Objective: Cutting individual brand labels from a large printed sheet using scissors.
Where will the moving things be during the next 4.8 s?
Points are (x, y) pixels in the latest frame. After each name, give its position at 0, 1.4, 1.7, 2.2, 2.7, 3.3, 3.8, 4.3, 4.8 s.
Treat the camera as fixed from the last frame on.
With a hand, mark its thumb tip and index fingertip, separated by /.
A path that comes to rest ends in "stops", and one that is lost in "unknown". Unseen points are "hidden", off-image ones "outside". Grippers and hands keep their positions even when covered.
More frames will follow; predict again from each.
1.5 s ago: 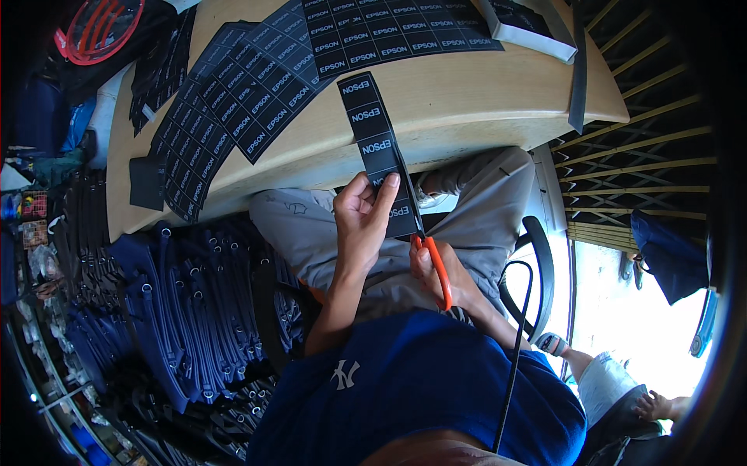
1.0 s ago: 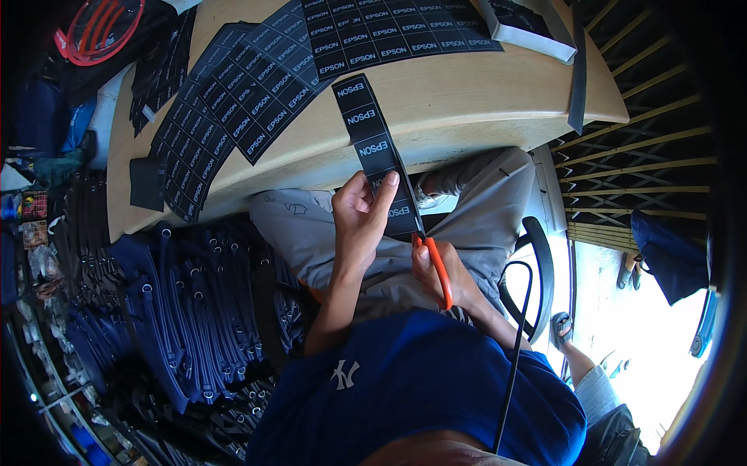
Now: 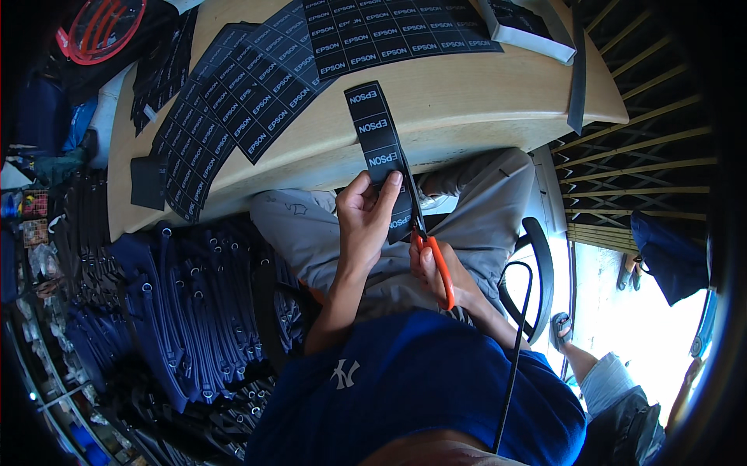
black EPSON label strip: (383, 163) (385, 167) (386, 167) (386, 167) (384, 167) (392, 176) (392, 176) (387, 175) (392, 181)
left hand: (396, 175)/(399, 179) (393, 166)/(388, 186) (394, 169)/(387, 191) (395, 170)/(390, 190) (390, 159)/(391, 169) (400, 170)/(401, 174) (401, 170)/(402, 175) (394, 160)/(395, 171) (398, 167)/(398, 176)

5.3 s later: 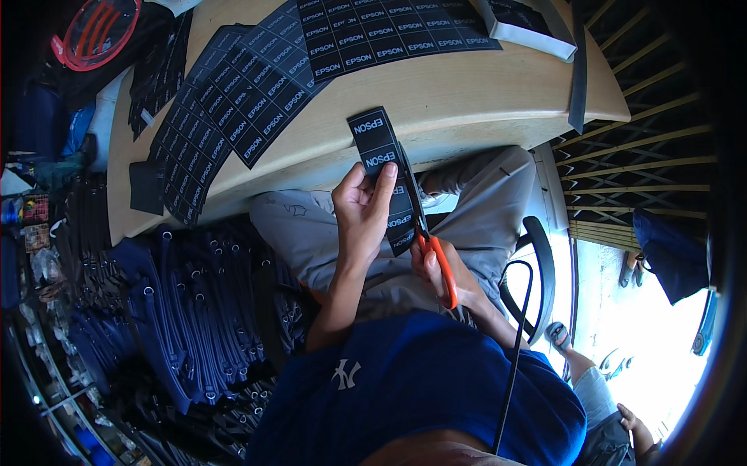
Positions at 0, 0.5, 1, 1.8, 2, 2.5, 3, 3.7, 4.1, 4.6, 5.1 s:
black EPSON label strip: (388, 183) (392, 184) (394, 185) (396, 187) (397, 186) (397, 186) (392, 185) (397, 191) (398, 192) stops
left hand: (390, 165)/(393, 174) (396, 170)/(396, 180) (397, 171)/(397, 182) (403, 172)/(402, 183) (405, 175)/(403, 186) (403, 175)/(404, 183) (391, 163)/(393, 172) (398, 172)/(400, 174) stops

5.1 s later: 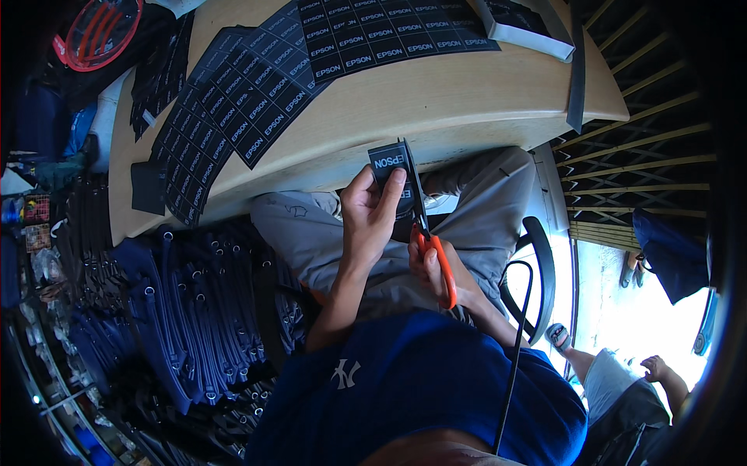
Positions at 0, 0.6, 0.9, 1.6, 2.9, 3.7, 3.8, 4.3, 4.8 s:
orange-handled scissors: (424, 226) (425, 227) (424, 227) (426, 225) (427, 225) (443, 214) (447, 209) (444, 203) (453, 202)
black EPSON label strip: (400, 196) (401, 196) (397, 197) (402, 200) hidden (403, 200) (406, 209) (404, 225) (407, 220)
right hand: (427, 252)/(419, 262) (419, 247)/(423, 267) (415, 247)/(425, 268) (425, 252)/(416, 261) (422, 245)/(421, 262) (439, 237)/(425, 252) (443, 246)/(425, 241) (416, 229)/(421, 228) (424, 222)/(428, 223)

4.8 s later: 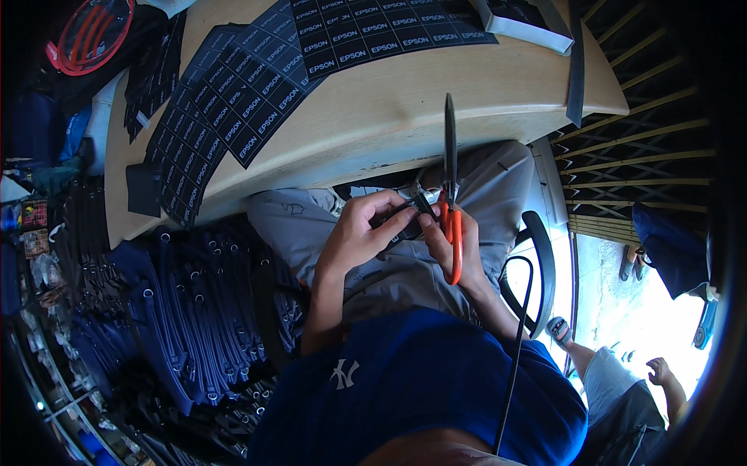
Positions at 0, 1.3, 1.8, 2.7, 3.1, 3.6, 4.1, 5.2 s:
orange-handled scissors: (451, 198) (427, 228) stops
black EPSON label strip: (405, 217) (376, 193) stops
left hand: (410, 213)/(407, 213) (380, 183)/(378, 186) (377, 181)/(374, 187) (382, 186)/(379, 192) (384, 187)/(380, 190) (384, 186)/(381, 189) (381, 186)/(379, 188) (378, 187)/(376, 186)
right hand: (422, 219)/(426, 220) (449, 272)/(419, 257) unknown

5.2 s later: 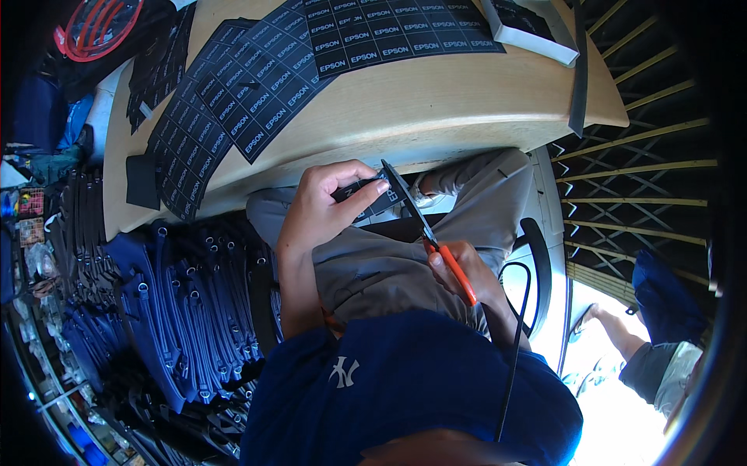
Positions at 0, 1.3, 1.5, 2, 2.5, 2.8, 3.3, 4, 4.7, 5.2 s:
orange-handled scissors: (427, 233) (474, 161) (495, 141) (523, 119) (514, 93) (516, 72) (515, 75) (457, 115) (485, 127) (487, 170)
black EPSON label strip: (376, 196) (402, 191) (397, 181) (392, 146) (389, 113) (383, 90) (362, 91) (353, 96) (374, 100) (390, 96)
left hand: (383, 187)/(381, 187) (397, 208)/(392, 210) (368, 199)/(363, 205) (312, 169)/(312, 177) (306, 132)/(306, 130) (293, 107)/(292, 104) (293, 108)/(295, 106) (301, 112)/(288, 94) (406, 103)/(399, 85) (427, 98)/(414, 83)
right hand: (428, 257)/(445, 275) (437, 184)/(445, 187) (457, 162)/(465, 166) (480, 134)/(487, 141) (475, 113)/(478, 118) (476, 94)/(480, 96) (479, 96)/(481, 96) (445, 153)/(459, 138) (471, 161)/(483, 155) (492, 215)/(467, 205)

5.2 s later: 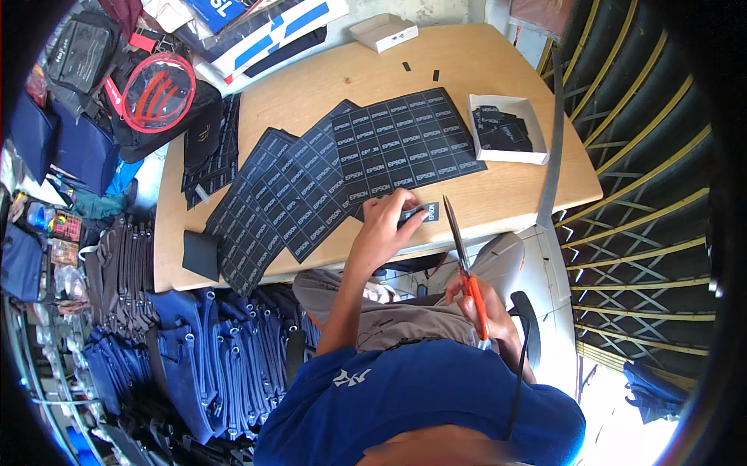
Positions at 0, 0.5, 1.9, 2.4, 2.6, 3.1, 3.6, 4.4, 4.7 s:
orange-handled scissors: (465, 269) (469, 248) (473, 214) (465, 211) (462, 214) (456, 282) (448, 276) stops
black EPSON label strip: (397, 217) (403, 227) (419, 233) (410, 228) (407, 224) (397, 206) (416, 227) stops
left hand: (423, 216)/(414, 205) (414, 199)/(406, 204) (419, 228)/(417, 227) (420, 224)/(414, 226) (415, 219)/(410, 222) (404, 200)/(402, 205) (426, 224)/(418, 235) stops
right hand: (464, 303)/(453, 293) (446, 280)/(453, 266) (442, 235)/(458, 234) (437, 234)/(452, 234) (436, 237)/(450, 236) (454, 321)/(448, 305) (452, 313)/(435, 304) (451, 309)/(438, 315) (453, 308)/(438, 312)

